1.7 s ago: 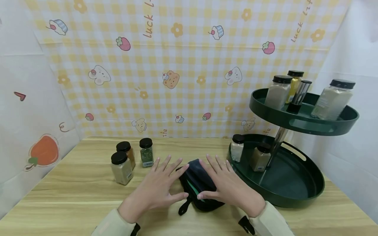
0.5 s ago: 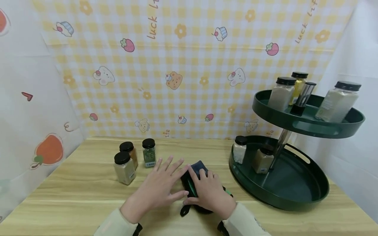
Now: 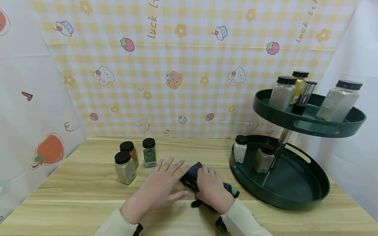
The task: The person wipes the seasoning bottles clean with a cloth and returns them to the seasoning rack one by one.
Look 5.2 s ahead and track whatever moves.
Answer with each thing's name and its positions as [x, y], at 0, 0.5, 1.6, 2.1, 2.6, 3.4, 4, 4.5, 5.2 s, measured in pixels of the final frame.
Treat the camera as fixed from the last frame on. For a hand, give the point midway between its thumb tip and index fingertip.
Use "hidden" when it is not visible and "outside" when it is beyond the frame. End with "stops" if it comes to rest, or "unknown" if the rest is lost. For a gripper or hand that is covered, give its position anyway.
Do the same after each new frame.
dark blue and green cloth: [195, 178] [197, 179] [202, 176] [201, 179] [204, 175] [210, 164] [206, 162] [200, 169] [205, 167]
black-lidded jar of beige seasoning: [125, 168] [125, 168] [125, 168] [124, 168] [131, 168] [179, 177] [188, 178] stops
left hand: [187, 179] [181, 173] [123, 164] [125, 170] [131, 169] [181, 171] [192, 180] stops
right hand: [196, 183] [201, 182] [206, 180] [205, 184] [208, 179] [210, 162] [208, 157] [204, 165] [207, 165]

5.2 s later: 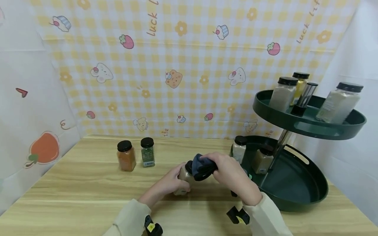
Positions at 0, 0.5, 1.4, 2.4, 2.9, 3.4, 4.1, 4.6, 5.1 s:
dark blue and green cloth: [204, 167] [199, 169] [201, 168] [200, 169] [197, 170] [200, 167] [195, 171] [203, 167] [195, 174]
black-lidded jar of beige seasoning: [185, 177] [184, 177] [184, 177] [183, 176] [182, 179] [184, 177] [181, 181] [185, 177] [182, 190]
right hand: [207, 165] [203, 165] [206, 165] [203, 165] [200, 166] [203, 164] [199, 167] [206, 164] [199, 168]

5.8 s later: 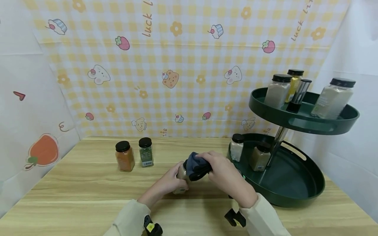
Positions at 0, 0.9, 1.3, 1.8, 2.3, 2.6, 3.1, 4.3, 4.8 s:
dark blue and green cloth: [198, 167] [199, 167] [191, 172] [201, 167] [191, 174] [200, 168] [204, 167] [194, 173] [203, 176]
black-lidded jar of beige seasoning: [182, 176] [183, 176] [179, 187] [184, 176] [178, 188] [183, 176] [186, 179] [181, 178] [188, 178]
left hand: [189, 176] [189, 176] [188, 172] [189, 177] [189, 172] [189, 177] [192, 179] [196, 180] [195, 184]
right hand: [202, 164] [203, 165] [196, 168] [205, 165] [194, 169] [204, 165] [208, 164] [198, 174] [207, 175]

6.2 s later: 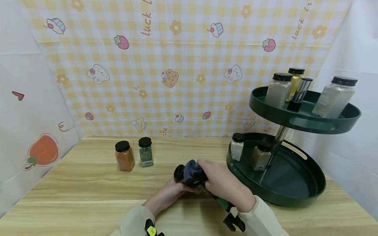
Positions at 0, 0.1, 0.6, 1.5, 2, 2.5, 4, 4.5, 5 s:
dark blue and green cloth: [196, 174] [196, 174] [203, 177] [204, 178] [197, 175] stops

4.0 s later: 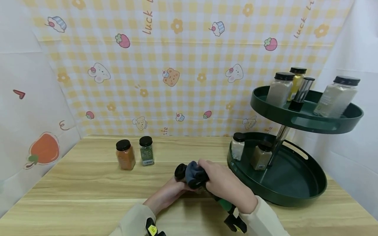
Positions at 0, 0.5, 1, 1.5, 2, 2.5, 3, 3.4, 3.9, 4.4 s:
dark blue and green cloth: [197, 176] [202, 177] [199, 175] [200, 175] [201, 175] [197, 174] [203, 177] [205, 176] [209, 174] [199, 173]
left hand: [197, 182] [197, 182] [197, 182] [197, 182] [197, 183] [198, 181] [197, 184] [196, 176] [189, 171] [189, 177]

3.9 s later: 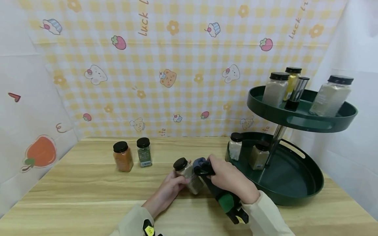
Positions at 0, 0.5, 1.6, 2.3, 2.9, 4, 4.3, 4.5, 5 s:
dark blue and green cloth: [206, 174] [197, 174] [196, 170] [195, 169] [204, 179] [196, 172] [197, 174] [201, 178] [195, 171]
right hand: [205, 173] [196, 172] [196, 169] [196, 168] [202, 178] [197, 173] [198, 174] [203, 180] [197, 171]

